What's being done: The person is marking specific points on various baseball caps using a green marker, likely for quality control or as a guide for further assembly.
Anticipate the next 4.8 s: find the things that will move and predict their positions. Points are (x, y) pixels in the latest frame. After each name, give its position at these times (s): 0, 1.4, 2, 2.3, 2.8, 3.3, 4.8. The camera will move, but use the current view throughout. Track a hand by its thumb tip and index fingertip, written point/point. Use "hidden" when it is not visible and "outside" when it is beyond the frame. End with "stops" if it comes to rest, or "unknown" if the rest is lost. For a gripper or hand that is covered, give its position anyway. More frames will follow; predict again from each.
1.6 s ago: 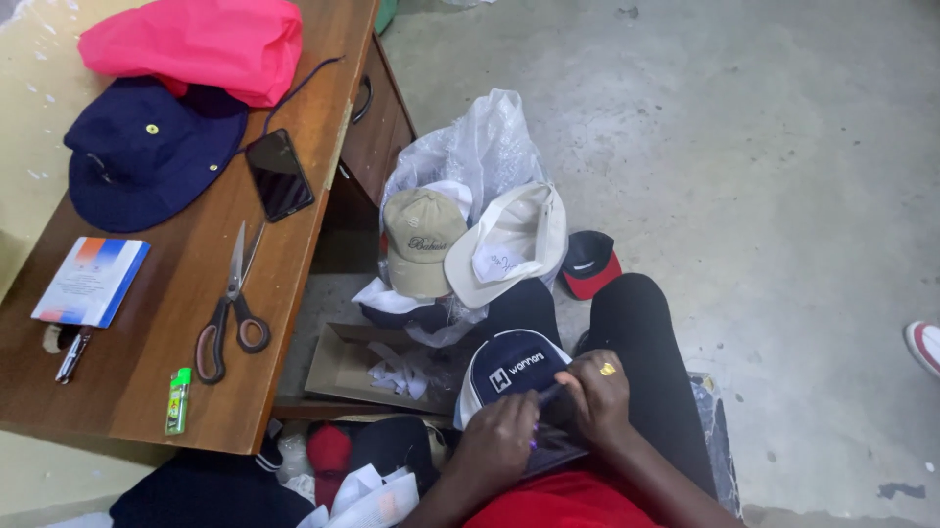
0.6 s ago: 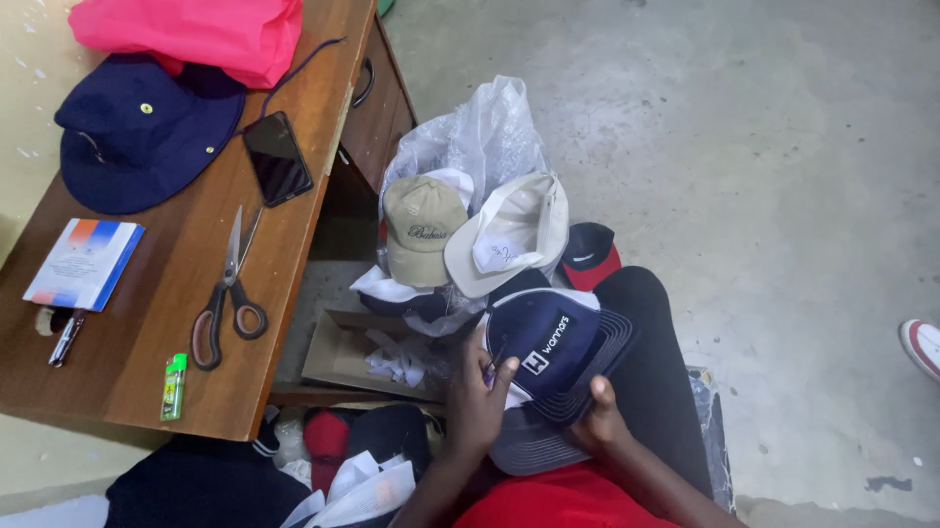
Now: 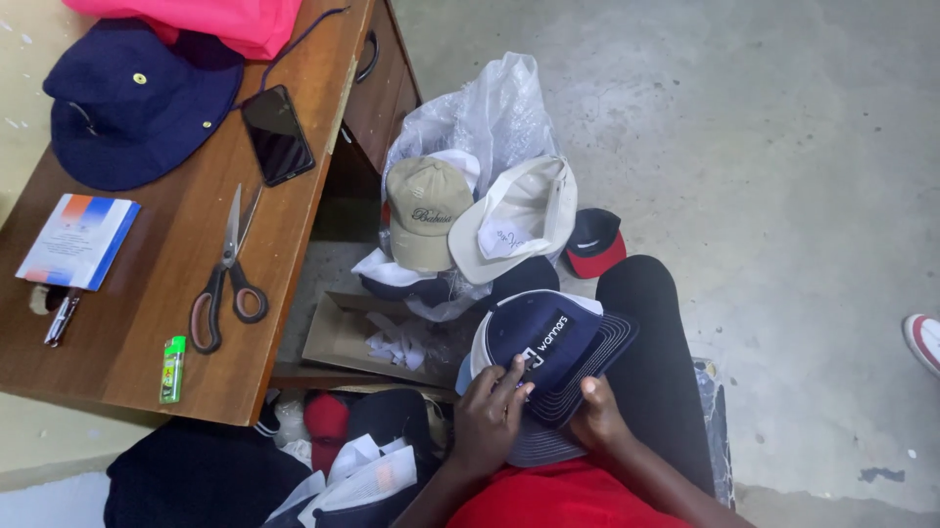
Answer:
left hand: (528, 385)/(521, 357) (528, 377)/(533, 357) (530, 378)/(533, 356) (527, 378)/(530, 355) (524, 384)/(532, 359) (523, 383)/(530, 360) (539, 386)/(544, 357)
right hand: (584, 382)/(547, 347) (584, 382)/(551, 345) (587, 390)/(559, 340) (589, 391)/(555, 345) (594, 386)/(556, 344) (593, 390)/(560, 338) (597, 406)/(555, 351)

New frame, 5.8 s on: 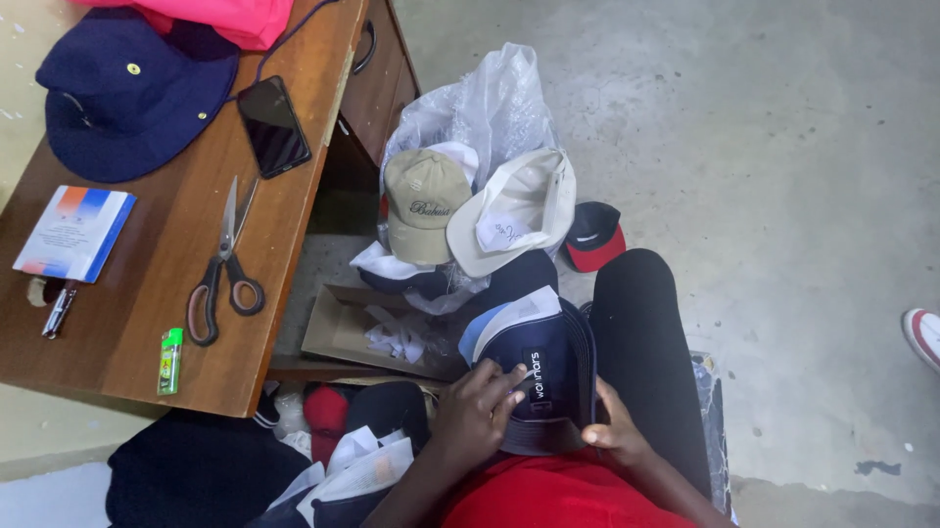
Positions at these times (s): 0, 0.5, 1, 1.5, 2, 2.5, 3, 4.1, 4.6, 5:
navy and white mesh cap with logo: (540, 364) (543, 366) (548, 369) (559, 370) stops
small purple thread snips: (521, 381) (523, 381) (529, 388) (544, 391) (538, 390) (540, 391) (540, 386) (531, 384) (526, 385) (521, 386)
left hand: (517, 394)/(524, 369) (515, 394)/(525, 368) (521, 394)/(538, 375) (535, 398)/(551, 380) (540, 397)/(545, 372) (537, 399)/(545, 373) (535, 390)/(546, 372) (533, 390)/(540, 365) stops
right hand: (581, 430)/(555, 370) (585, 434)/(555, 367) (585, 446)/(570, 373) (604, 453)/(583, 388) (612, 452)/(573, 398) (604, 460)/(574, 402) (606, 458)/(585, 384) (602, 518)/(579, 438) (626, 488)/(600, 420) (591, 474)/(566, 400)

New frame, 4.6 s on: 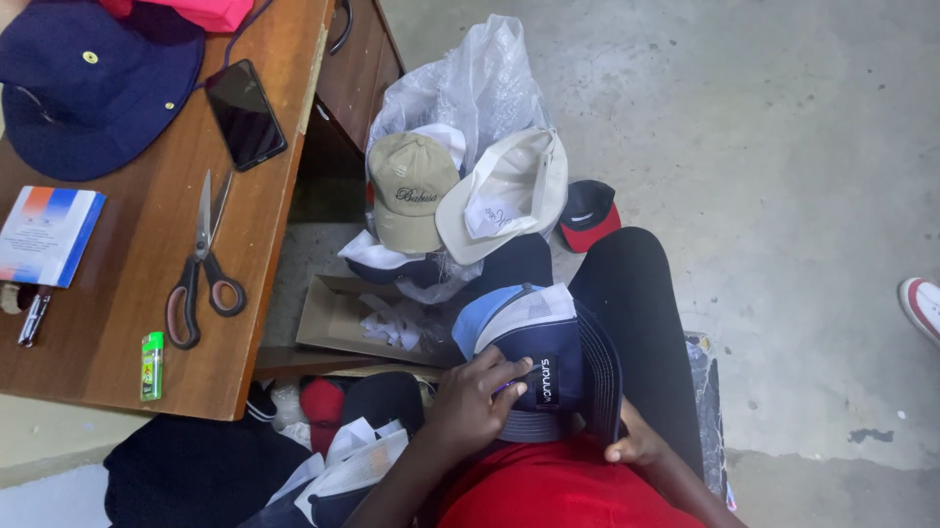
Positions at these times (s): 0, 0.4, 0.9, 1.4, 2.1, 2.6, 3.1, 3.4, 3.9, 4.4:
navy and white mesh cap with logo: (549, 365) (550, 366) (550, 367) (554, 368) (547, 357) (530, 356) stops
left hand: (520, 387)/(530, 362) (519, 385)/(530, 362) (522, 381)/(534, 362) (519, 377)/(532, 360) (519, 372)/(525, 342) (509, 387)/(515, 360) stops
right hand: (621, 478)/(595, 410) (585, 470)/(559, 393) (601, 469)/(568, 391) (608, 457)/(577, 392) (602, 425)/(561, 357) (584, 350)/(530, 351) (579, 358)/(543, 334) (577, 363)/(543, 337) (580, 364)/(542, 335) (583, 367)/(541, 342)

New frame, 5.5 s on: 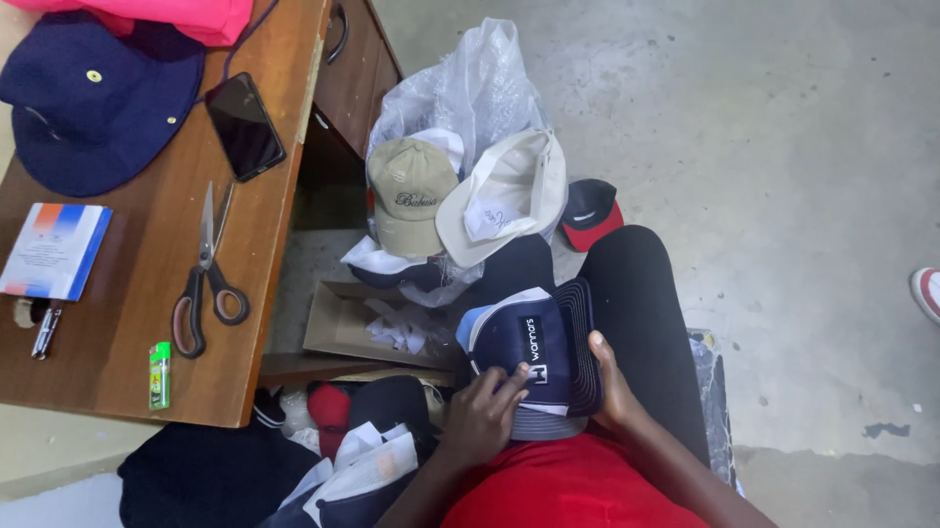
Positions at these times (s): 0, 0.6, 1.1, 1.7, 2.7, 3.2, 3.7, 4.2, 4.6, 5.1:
navy and white mesh cap with logo: (535, 349) (429, 396) (320, 498) (399, 412) (400, 433) (416, 451) stops
grey and light blue mesh cap with logo: (514, 373) (514, 373) (516, 362) (518, 354) stops
small purple thread snips: (523, 383) (385, 357) (286, 424) hidden hidden (436, 339) (481, 351) (496, 361) stops
left hand: (520, 394)/(525, 366) (421, 351)/(420, 349) (298, 425)/(280, 441) (428, 379)/(418, 381) (427, 425)/(441, 433) (446, 347)/(436, 326) (499, 347)/(497, 316) (508, 367)/(512, 330) (505, 368)/(511, 350) (503, 368)/(512, 358)
right hand: (591, 331)/(545, 329) (580, 377)/(542, 350) (533, 384)/(521, 381) (536, 387)/(529, 383) (539, 375)/(533, 378) (555, 401)/(539, 383) (534, 358)/(526, 355) (546, 337)/(541, 334) (540, 351)/(539, 347) (541, 349)/(537, 348)

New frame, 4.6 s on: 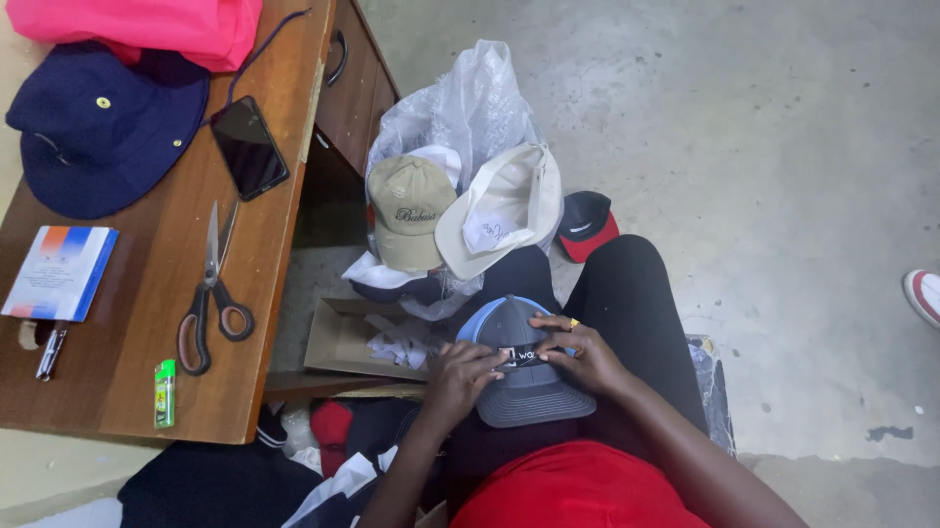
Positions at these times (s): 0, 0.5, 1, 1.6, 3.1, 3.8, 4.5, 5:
left hand: (504, 375)/(509, 357) (502, 375)/(510, 365) (503, 367)/(511, 362) (512, 367)/(516, 353) (503, 373)/(511, 359) (518, 369)/(523, 350) (513, 355)/(508, 325) (506, 354)/(518, 356)
right hand: (538, 357)/(536, 354) (538, 356)/(535, 354) (537, 359)/(532, 354) (539, 353)/(537, 352) (535, 357)/(530, 355) (535, 361)/(526, 348) (550, 331)/(550, 336) (544, 339)/(542, 336)

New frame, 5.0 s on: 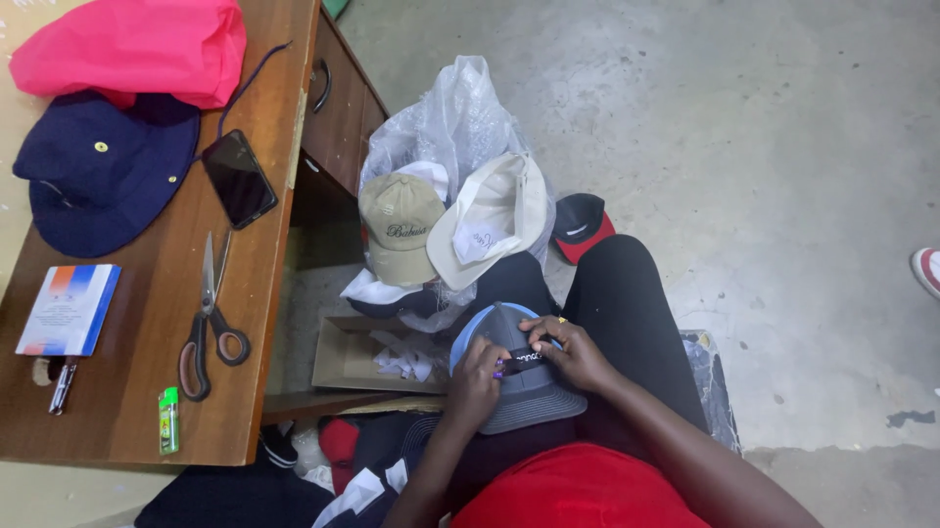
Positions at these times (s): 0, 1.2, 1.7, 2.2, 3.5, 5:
grey and light blue mesh cap with logo: (515, 367) (518, 367) (515, 364) (523, 327) (526, 367) (525, 365)
small purple thread snips: (499, 370) (512, 367) (513, 417) (536, 399) (497, 381) (495, 382)
left hand: (496, 363)/(507, 364) (514, 363)/(505, 376) (528, 443)/(527, 391) (547, 390)/(542, 354) (509, 392)/(512, 368) (505, 393)/(512, 366)
right hand: (531, 345)/(529, 342) (533, 344)/(535, 352) (586, 301)/(581, 306) (567, 376)/(532, 359) (577, 406)/(544, 359) (573, 403)/(534, 356)

